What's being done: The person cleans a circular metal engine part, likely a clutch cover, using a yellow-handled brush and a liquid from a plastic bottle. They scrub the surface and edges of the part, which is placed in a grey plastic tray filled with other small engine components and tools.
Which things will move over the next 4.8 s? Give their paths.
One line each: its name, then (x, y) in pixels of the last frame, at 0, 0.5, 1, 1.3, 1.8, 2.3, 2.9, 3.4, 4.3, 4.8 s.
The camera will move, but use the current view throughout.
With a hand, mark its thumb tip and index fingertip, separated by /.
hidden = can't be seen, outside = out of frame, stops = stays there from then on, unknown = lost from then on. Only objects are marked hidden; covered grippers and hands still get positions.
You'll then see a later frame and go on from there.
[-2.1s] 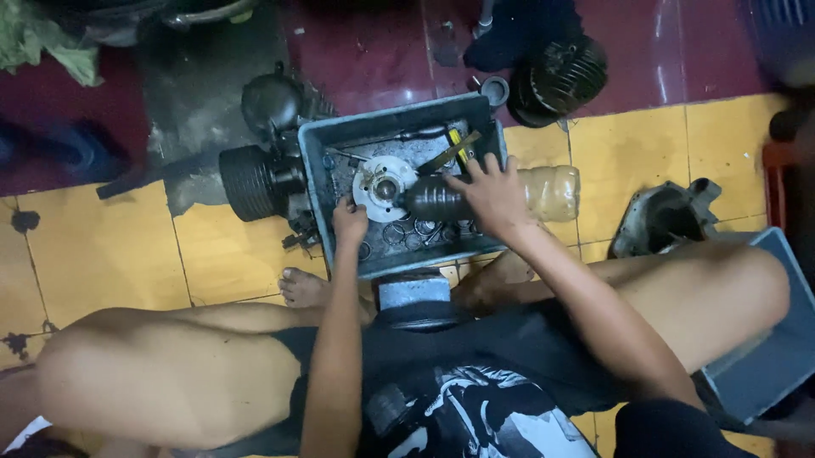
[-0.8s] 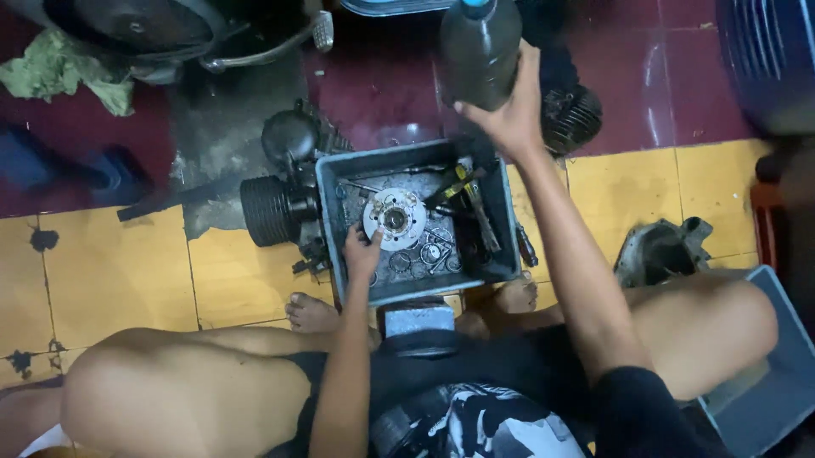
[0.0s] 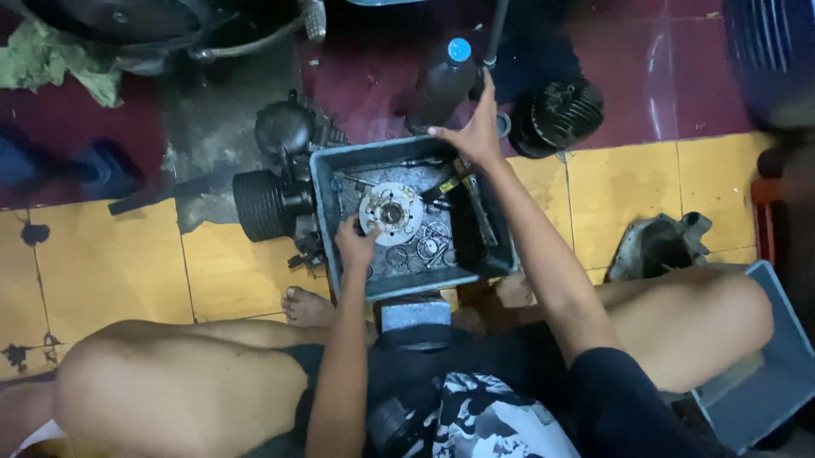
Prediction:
small dark cleaning brush: (447, 186) (446, 189) (448, 194) (436, 193) (407, 189) (373, 225) (367, 228) (386, 202) (416, 218) (411, 229)
left hand: (380, 228)/(355, 216) (384, 237)/(363, 218) (379, 224)/(364, 217) (383, 225)/(362, 213) (359, 219)/(357, 222) (339, 225)/(362, 223) (337, 224)/(362, 222) (338, 224)/(361, 223) (352, 215)/(359, 220) (356, 212)/(356, 210)
right hand: (427, 128)/(487, 68) (455, 190)/(446, 173) (456, 211)/(456, 194) (451, 196)/(447, 184) (413, 187)/(419, 176) (371, 228)/(373, 227) (366, 228)/(370, 230) (377, 206)/(382, 207) (414, 224)/(415, 223) (411, 236)/(411, 235)

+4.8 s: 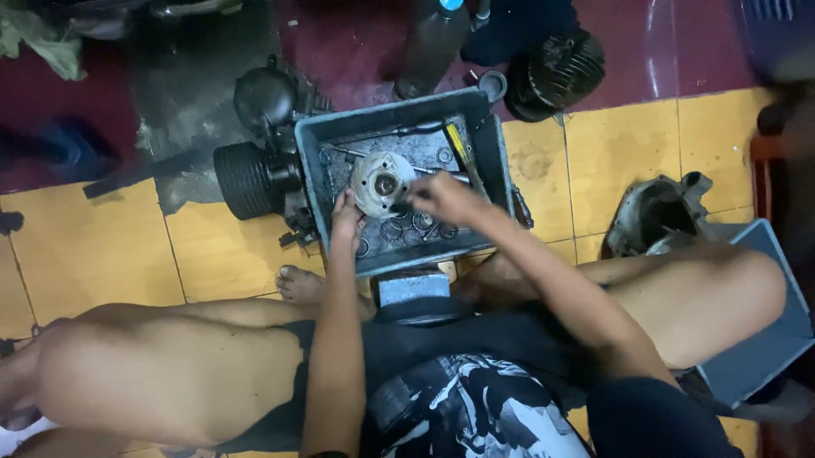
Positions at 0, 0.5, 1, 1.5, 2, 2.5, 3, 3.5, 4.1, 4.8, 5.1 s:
small dark cleaning brush: (410, 200) (411, 179) (396, 167) (380, 195) (370, 227) (382, 219) (379, 182) (395, 162) (361, 241) (366, 214) (388, 173)
left hand: (350, 187)/(350, 185) (350, 184)/(350, 184) (349, 183)/(349, 184) (332, 171)/(346, 178) (339, 181)/(326, 188) (314, 196)/(286, 176) (319, 203)/(310, 198) (321, 203)/(310, 200) (320, 202)/(304, 197) stops
right hand: (410, 208)/(410, 207) (414, 182)/(413, 183) (399, 178)/(402, 177) (378, 207)/(381, 206) (369, 235)/(367, 230) (378, 226)/(379, 227) (380, 198)/(381, 195) (393, 173)/(390, 168) (348, 243)/(351, 243) (368, 223)/(368, 222) (383, 194)/(386, 196)

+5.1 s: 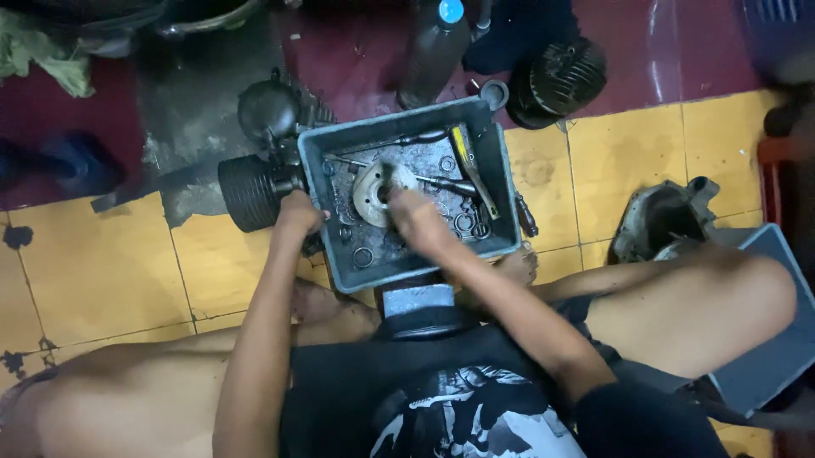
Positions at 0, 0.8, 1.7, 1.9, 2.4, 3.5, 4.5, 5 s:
small dark cleaning brush: (391, 188) (379, 197) (396, 205) (398, 204) (392, 227) (408, 193) (401, 205) (413, 188)
left hand: (325, 213)/(309, 211) (323, 214)/(310, 214) (353, 208)/(350, 192) (352, 208)/(351, 192) (367, 222)/(354, 179) stops
right hand: (386, 210)/(390, 211) (381, 220)/(382, 225) (388, 216)/(390, 213) (398, 215)/(399, 217) (390, 237)/(391, 235) (406, 196)/(402, 198) (395, 209)/(388, 202) (407, 195)/(404, 191)

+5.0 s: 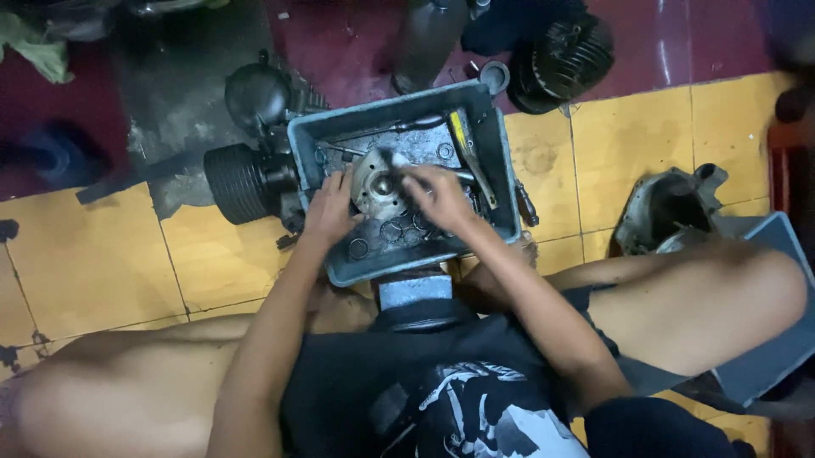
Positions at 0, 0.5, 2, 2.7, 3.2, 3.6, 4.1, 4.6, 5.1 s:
small dark cleaning brush: (407, 174) (387, 209) (391, 218) (394, 228) (406, 204) (399, 213) (433, 187) (441, 176) (394, 212)
right hand: (401, 182)/(398, 178) (383, 213)/(378, 211) (391, 233)/(390, 232) (390, 238)/(390, 238) (401, 221)/(398, 221) (395, 231)/(396, 235) (433, 179)/(427, 179) (436, 194)/(439, 195) (403, 236)/(403, 238)

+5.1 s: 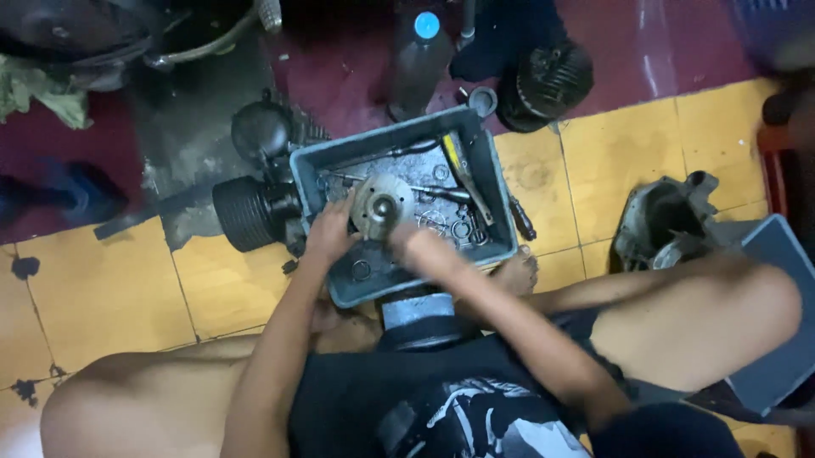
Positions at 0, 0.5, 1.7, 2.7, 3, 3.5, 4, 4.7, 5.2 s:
small dark cleaning brush: (393, 233) (383, 241) (402, 195) (387, 227) (383, 241) (400, 194) (386, 230) (392, 227) (403, 207)
right hand: (403, 256)/(403, 258) (383, 256)/(382, 257) (404, 202)/(401, 200) (385, 232)/(382, 232) (370, 244)/(369, 242) (401, 201)/(397, 196) (375, 234)/(371, 231) (382, 231)/(380, 232) (398, 210)/(394, 210)

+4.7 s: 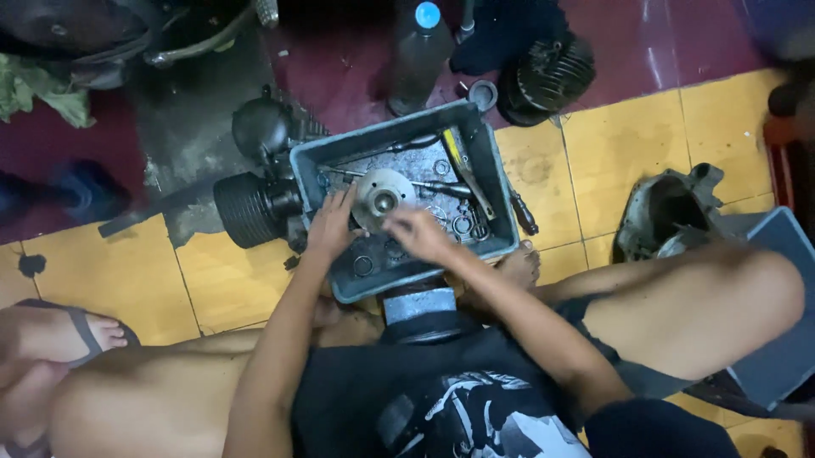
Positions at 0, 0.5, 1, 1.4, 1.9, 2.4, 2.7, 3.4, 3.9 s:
small dark cleaning brush: (392, 223) (403, 202) (394, 202) (391, 218) (400, 211) (410, 186) (406, 200) (403, 199) (386, 227)
right hand: (382, 227)/(380, 228) (397, 206)/(394, 205) (397, 214)/(393, 213) (382, 225)/(379, 224) (394, 220)/(390, 222) (410, 199)/(407, 197) (403, 203)/(401, 201) (400, 202)/(395, 200) (385, 236)/(379, 233)

